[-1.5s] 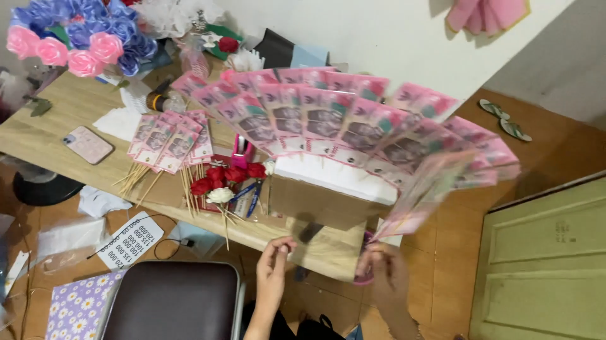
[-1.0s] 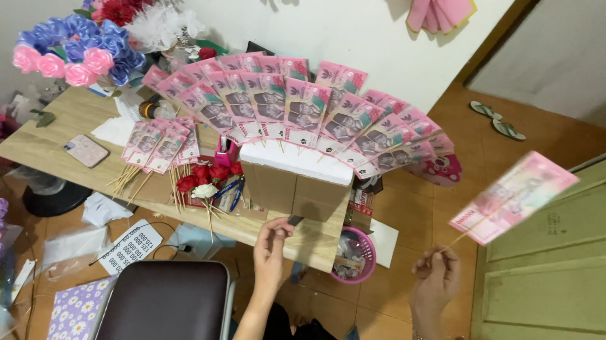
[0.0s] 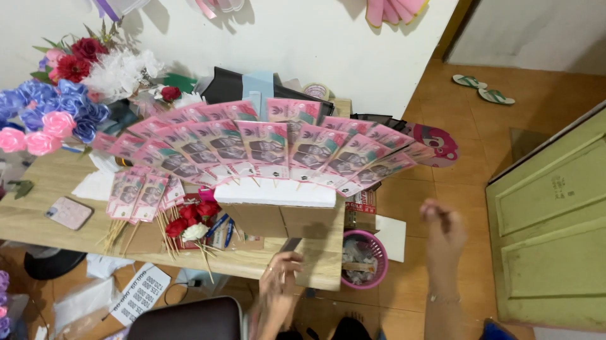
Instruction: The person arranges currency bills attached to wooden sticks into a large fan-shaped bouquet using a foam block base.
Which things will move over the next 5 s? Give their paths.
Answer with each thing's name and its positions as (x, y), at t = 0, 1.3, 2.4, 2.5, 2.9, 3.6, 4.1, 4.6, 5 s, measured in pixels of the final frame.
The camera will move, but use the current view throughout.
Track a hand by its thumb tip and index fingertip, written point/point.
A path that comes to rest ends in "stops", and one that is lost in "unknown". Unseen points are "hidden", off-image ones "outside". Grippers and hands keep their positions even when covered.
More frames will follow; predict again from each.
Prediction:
foam block and cardboard base with banknote fan: (276, 192) (276, 192) (276, 192) (276, 192) (276, 192) (271, 200) (292, 160) (262, 178) (280, 164)
pink banknote on a wooden stick: hidden (404, 204) (176, 188) (168, 185) (177, 187) (407, 211) (439, 151) (333, 40) (440, 75)
left hand: (290, 271)/(301, 261) (350, 219)/(351, 229) (198, 233)/(212, 226) (194, 231)/(201, 227) (170, 233)/(176, 213) (223, 144)/(230, 149) (225, 134)/(250, 136) (245, 224)/(227, 192) (280, 209)/(273, 184)
right hand: (426, 211)/(423, 206) (447, 153)/(449, 141) (245, 238)/(242, 234) (224, 240)/(222, 235) (206, 246)/(203, 244) (330, 220)/(330, 218) (375, 165)/(375, 168) (390, 175)/(391, 176) (409, 182)/(412, 179)

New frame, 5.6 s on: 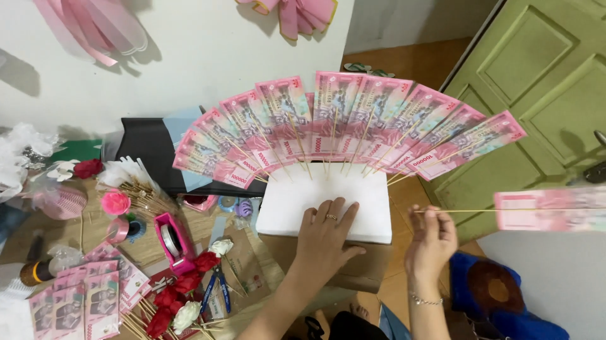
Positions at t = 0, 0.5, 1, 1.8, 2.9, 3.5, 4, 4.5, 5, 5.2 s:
pink banknote on a wooden stick: (554, 210) (492, 172) (489, 109) (487, 121) (449, 109) (449, 110) (442, 114) (434, 125) stops
left hand: (365, 251)/(354, 205) (374, 232)/(358, 202) (386, 218)/(365, 199) (373, 194)/(370, 183) stops
right hand: (433, 211)/(434, 213) (399, 200)/(396, 201) (399, 177)/(397, 173) (389, 170)/(388, 170) (376, 176)/(376, 176) (379, 173)/(377, 177) (380, 167)/(381, 172) (374, 175)/(375, 179) stops

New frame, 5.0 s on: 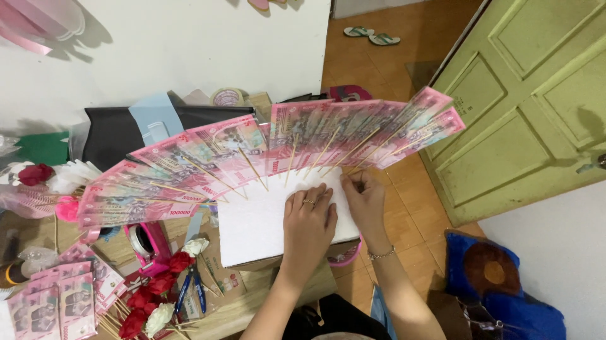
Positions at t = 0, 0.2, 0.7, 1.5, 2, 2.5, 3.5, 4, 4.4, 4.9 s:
pink banknote on a wooden stick: (78, 306) (78, 306) (78, 306) (78, 306) (78, 306) (76, 300) (495, 61) (429, 83) (421, 86) (419, 88)
left hand: (334, 204)/(331, 192) (333, 204)/(331, 192) (334, 203)/(332, 190) (218, 266)/(225, 258) outside outside (323, 227)/(327, 216) (326, 214)/(328, 201) stops
right hand: (345, 175)/(346, 181) (343, 176)/(346, 181) (345, 174)/(346, 180) (364, 189)/(365, 197) (174, 334)/(171, 338) (185, 335)/(181, 337) (354, 179)/(356, 177) (339, 177)/(341, 174) (337, 180)/(340, 177) (334, 183)/(338, 180)

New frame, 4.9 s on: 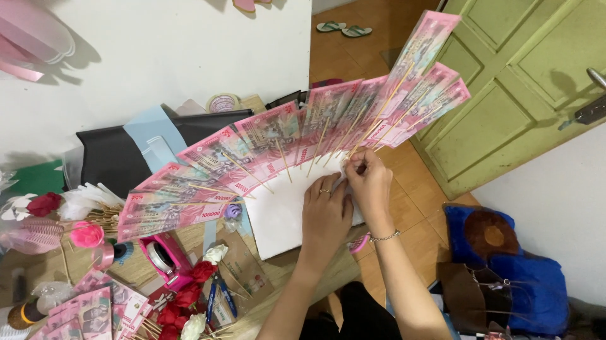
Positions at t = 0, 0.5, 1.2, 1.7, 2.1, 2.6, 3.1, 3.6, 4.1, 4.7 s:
pink banknote on a wooden stick: (416, 62) (423, 68) (411, 88) (405, 88) (403, 91) (400, 95) (399, 98) (399, 100) (402, 98) hidden
left hand: (348, 198)/(347, 181) (347, 198)/(346, 182) (347, 199)/(346, 185) (346, 199)/(347, 186) (346, 198)/(346, 186) (347, 196)/(347, 185) (345, 195)/(346, 184) (343, 195)/(344, 183) (335, 198)/(340, 188) outside
right hand: (347, 165)/(351, 162) (350, 159)/(351, 164) (348, 161)/(349, 166) (347, 165)/(350, 171) (346, 165)/(349, 170) (349, 163)/(350, 170) (349, 166)/(350, 167) (362, 159)/(361, 164) (360, 163)/(364, 164) outside

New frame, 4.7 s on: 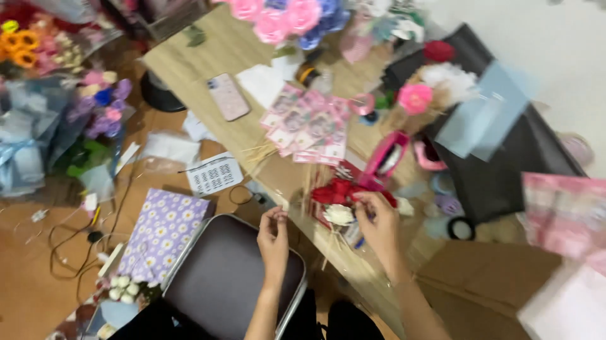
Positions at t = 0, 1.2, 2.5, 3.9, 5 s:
pink banknote on a wooden stick: hidden (377, 187) outside outside outside
left hand: (280, 216)/(281, 209) (379, 240)/(384, 230) outside outside outside
right hand: (358, 205)/(354, 199) (401, 256)/(393, 246) outside outside outside

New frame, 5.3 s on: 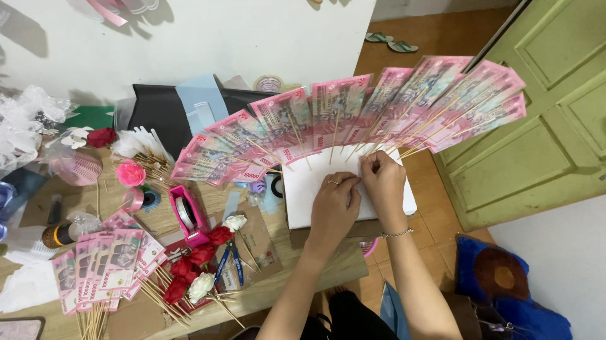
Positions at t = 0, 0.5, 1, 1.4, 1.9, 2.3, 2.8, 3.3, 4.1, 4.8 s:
pink banknote on a wooden stick: (122, 257) (122, 257) (122, 257) (122, 257) (122, 257) (106, 263) (140, 185) (387, 65) (404, 71) (400, 71)
left hand: (353, 186)/(359, 180) (352, 187)/(359, 181) (310, 203)/(324, 193) (144, 318)/(147, 312) (102, 331)/(95, 326) (94, 318)/(94, 313) (170, 279)/(169, 277) (305, 194)/(305, 188) (337, 195)/(334, 182) (337, 195)/(333, 182)
right hand: (363, 161)/(366, 168) (362, 161)/(366, 165) (361, 177)/(368, 175) (204, 260)/(204, 262) (172, 323)/(169, 325) (208, 289)/(208, 292) (186, 291)/(180, 285) (312, 192)/(312, 192) (347, 162)/(348, 162) (348, 164)/(350, 163)

